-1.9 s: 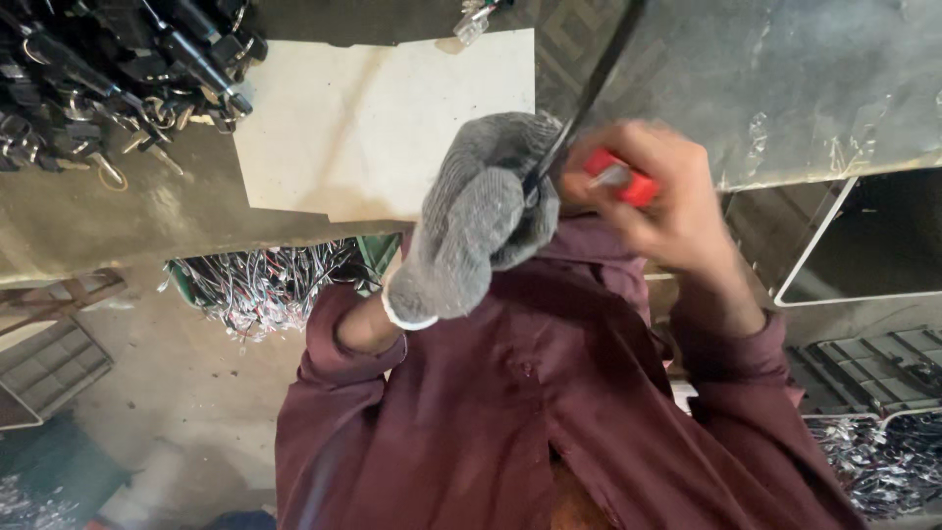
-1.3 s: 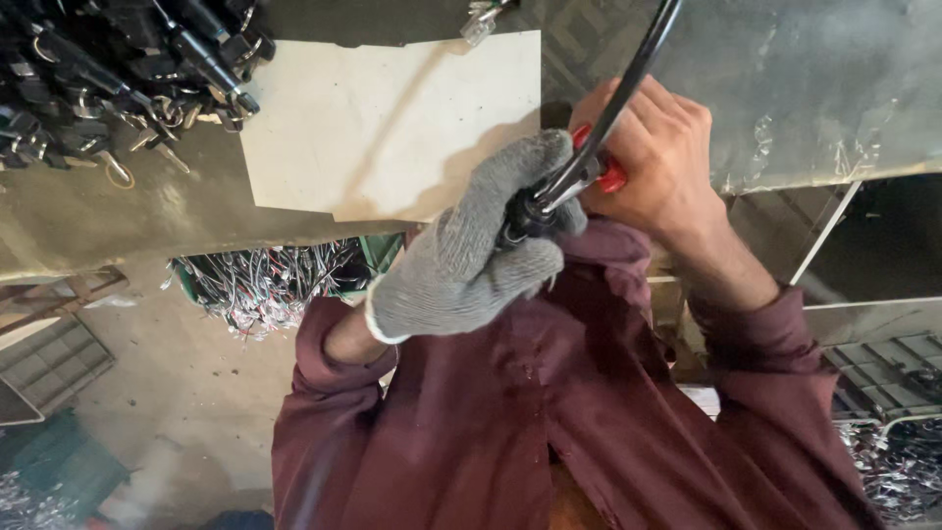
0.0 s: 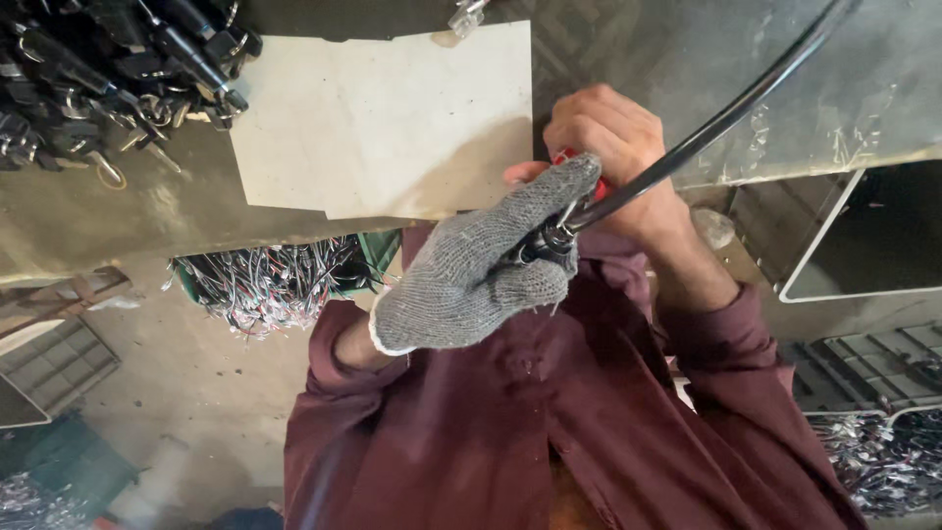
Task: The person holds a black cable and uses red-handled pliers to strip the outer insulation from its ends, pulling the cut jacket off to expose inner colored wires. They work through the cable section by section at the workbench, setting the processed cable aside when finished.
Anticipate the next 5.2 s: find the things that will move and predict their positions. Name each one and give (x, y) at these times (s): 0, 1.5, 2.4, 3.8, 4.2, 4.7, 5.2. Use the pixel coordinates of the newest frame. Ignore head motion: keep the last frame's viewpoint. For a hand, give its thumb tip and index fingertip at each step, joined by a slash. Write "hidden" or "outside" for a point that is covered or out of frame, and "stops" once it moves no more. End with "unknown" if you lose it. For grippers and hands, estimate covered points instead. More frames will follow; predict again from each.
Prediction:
red-handled pliers: (589, 180) (620, 185) (616, 147) (629, 56) stops
black cable with key switch: (706, 132) (694, 212) (674, 153) (215, 12) stops
black cable with key switch: hidden hidden hidden outside (557, 120) (503, 216) (652, 318)
left hand: (569, 281)/(577, 177) (555, 263)/(561, 210) (548, 219)/(531, 160) (495, 157)/(453, 82) (523, 237)/(544, 202) (378, 150)/(427, 126) (637, 333)/(642, 288)
right hand: (507, 180)/(563, 158) (554, 147)/(608, 145) (548, 126)/(605, 112) (545, 122)/(594, 37) (584, 174)/(543, 153) (530, 231)/(539, 210) (718, 291)/(786, 180)

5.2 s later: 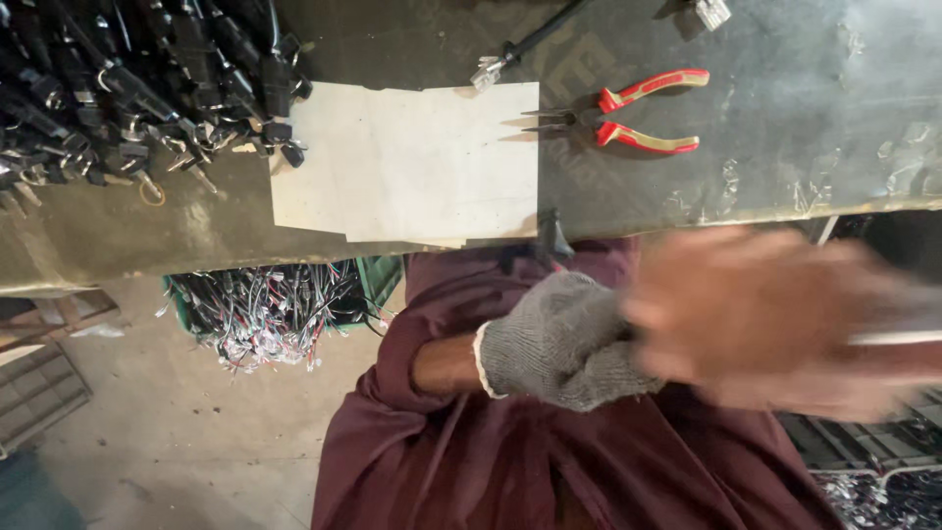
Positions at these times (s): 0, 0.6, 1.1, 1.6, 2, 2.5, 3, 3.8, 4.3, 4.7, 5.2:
red-handled pliers: (615, 118) (615, 118) (615, 118) (615, 118) (615, 118) (615, 118) (615, 118) (615, 118) (624, 131) (590, 196) (580, 193)
black cable with key switch: (640, 336) (485, 108) (375, 214) (404, 156) (417, 120) (400, 128) (547, 99) (537, 91) (615, 99) (665, 136) (613, 118)
left hand: (627, 359)/(631, 318) (509, 204)/(530, 172) (545, 227)/(518, 205) (562, 213)/(548, 177) (550, 202)/(528, 143) (548, 183)/(525, 147) (569, 209)/(553, 151) (559, 203)/(560, 164) (530, 184)/(546, 159) (515, 228)/(538, 207) (551, 260)/(541, 170)
right hand: (693, 299)/(739, 206) (576, 180)/(548, 168) (560, 209)/(559, 164) (561, 204)/(562, 165) (550, 205)/(565, 165) (553, 195)/(565, 159) (581, 201)/(563, 202) (573, 200)/(568, 165) (609, 156)/(658, 103) (556, 195)/(582, 165) (557, 190)/(572, 165)

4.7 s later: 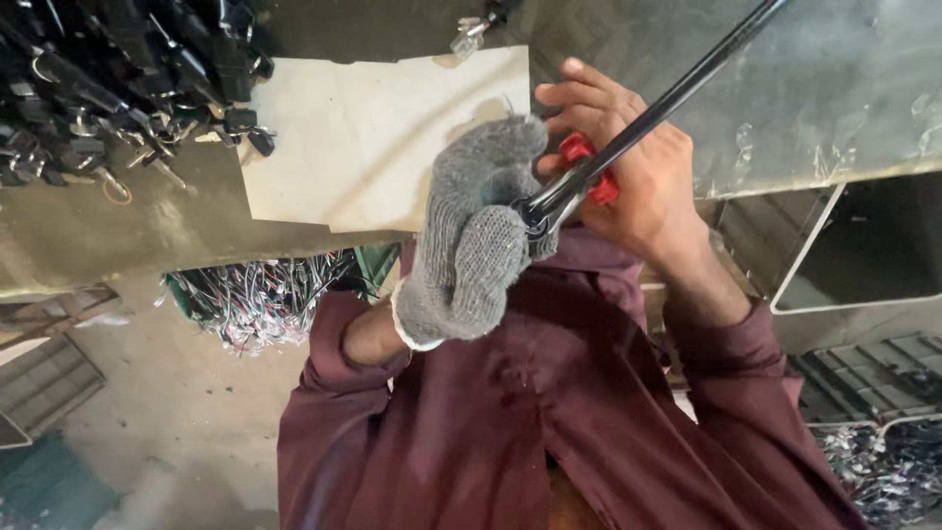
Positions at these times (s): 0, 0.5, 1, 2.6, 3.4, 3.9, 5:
red-handled pliers: (586, 174) (576, 171) (588, 189) (616, 60) stops
black cable with key switch: (670, 100) (611, 88) (630, 81) (174, 68) stops
black cable with key switch: hidden hidden hidden hidden (496, 209) (640, 279) (391, 185)
left hand: (506, 209)/(531, 183) (545, 249)/(530, 149) (512, 211)/(509, 152) (543, 158)/(507, 80) (436, 192)/(452, 134) (640, 313)/(667, 256) (552, 196)/(531, 160)
right hand: (550, 171)/(578, 137) (551, 165)/(566, 137) (591, 187)/(606, 168) outside (525, 229)/(534, 212) (862, 304)/(755, 310) (568, 177)/(563, 135)

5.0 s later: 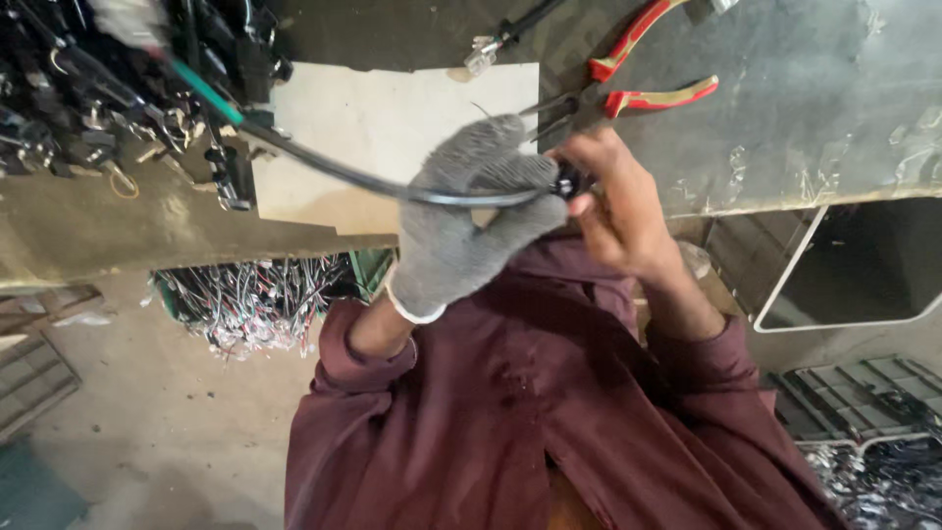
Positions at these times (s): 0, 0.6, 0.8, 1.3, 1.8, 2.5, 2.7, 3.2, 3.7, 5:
red-handled pliers: (615, 85) (615, 85) (615, 85) (615, 85) (621, 83) (588, 191) (588, 186) (581, 192) (592, 201) (604, 200)
black cable with key switch: (397, 190) (520, 65) (505, 67) (550, 75) (496, 31) (690, 110) (674, 121) (637, 85) (646, 92) (689, 190)
left hand: (553, 208)/(534, 173) (555, 186)/(542, 117) (568, 217)/(582, 150) (565, 214)/(571, 200) (498, 153)/(510, 122) (511, 208)/(542, 192) (520, 261)/(533, 197) (559, 247)/(531, 149) (550, 217)/(535, 153) (561, 267)/(587, 176)
right hand: (568, 190)/(564, 151) (575, 182)/(555, 176) (564, 186)/(544, 181) (559, 218)/(524, 167) (576, 154)/(617, 39) (551, 178)/(593, 167) (550, 177)/(593, 154) (563, 198)/(577, 168) (592, 203)/(606, 180) (542, 184)/(582, 162)

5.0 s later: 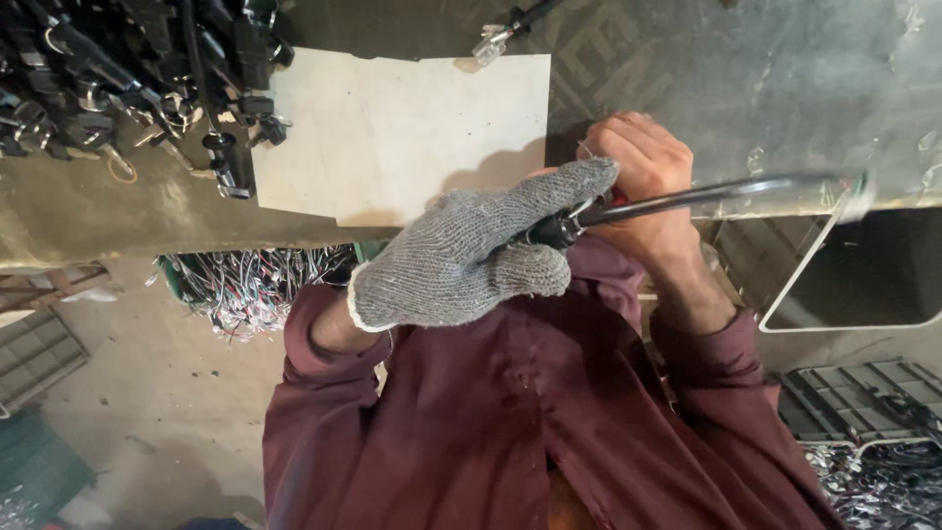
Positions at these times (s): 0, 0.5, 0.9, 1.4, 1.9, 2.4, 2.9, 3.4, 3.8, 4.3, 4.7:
red-handled pliers: (611, 199) (597, 106) (617, 97) stops
black cable with key switch: (699, 196) (273, 131) hidden hidden hidden hidden hidden hidden hidden hidden hidden
black cable with key switch: hidden hidden hidden (822, 73) (510, 200) (620, 274) (494, 215) (424, 176) (372, 129) (375, 154) (381, 127)
left hand: (563, 271)/(593, 178) (297, 176)/(302, 78) (440, 111)/(374, 33) (601, 211)/(608, 175) (418, 188)/(425, 117) (575, 299)/(592, 295) (565, 211)/(561, 177) (532, 188)/(514, 145) (540, 194)/(520, 160) (543, 194)/(515, 150) (541, 174)/(525, 125)
right hand: (547, 182)/(589, 160) (577, 132)/(614, 64) unknown

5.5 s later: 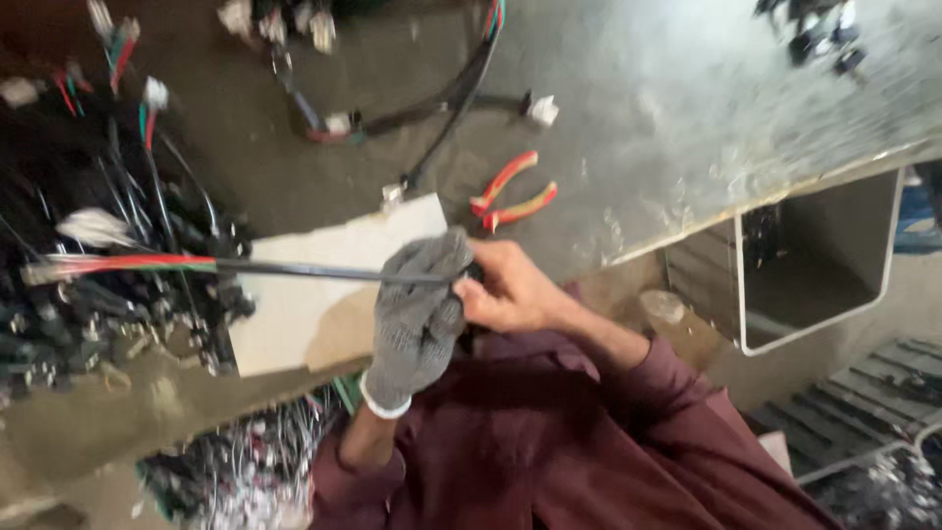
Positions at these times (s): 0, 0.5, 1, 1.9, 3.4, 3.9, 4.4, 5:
red-handled pliers: (492, 209) (492, 209) (492, 209) (472, 267) (499, 281) (481, 193) stops
black cable with key switch: (324, 272) (359, 200) (348, 136) (517, 204) (532, 202) hidden hidden hidden
black cable with white connector: (468, 100) (468, 100) (468, 100) (468, 100) (468, 100) (468, 100) (439, 235) (407, 382)
left hand: (465, 298)/(463, 255) (466, 292)/(465, 279) (411, 268)/(424, 237) (436, 304)/(434, 267) (467, 335)/(455, 265) (204, 276)/(79, 251) (452, 227)/(405, 173) (451, 298)/(471, 287)
right hand: (462, 291)/(442, 279) (473, 296)/(451, 287) (472, 259)/(493, 174) (456, 264)/(462, 236) (473, 291)/(478, 258) (500, 155)/(503, 141) (649, 29)/(615, 39) (459, 368)/(441, 350)

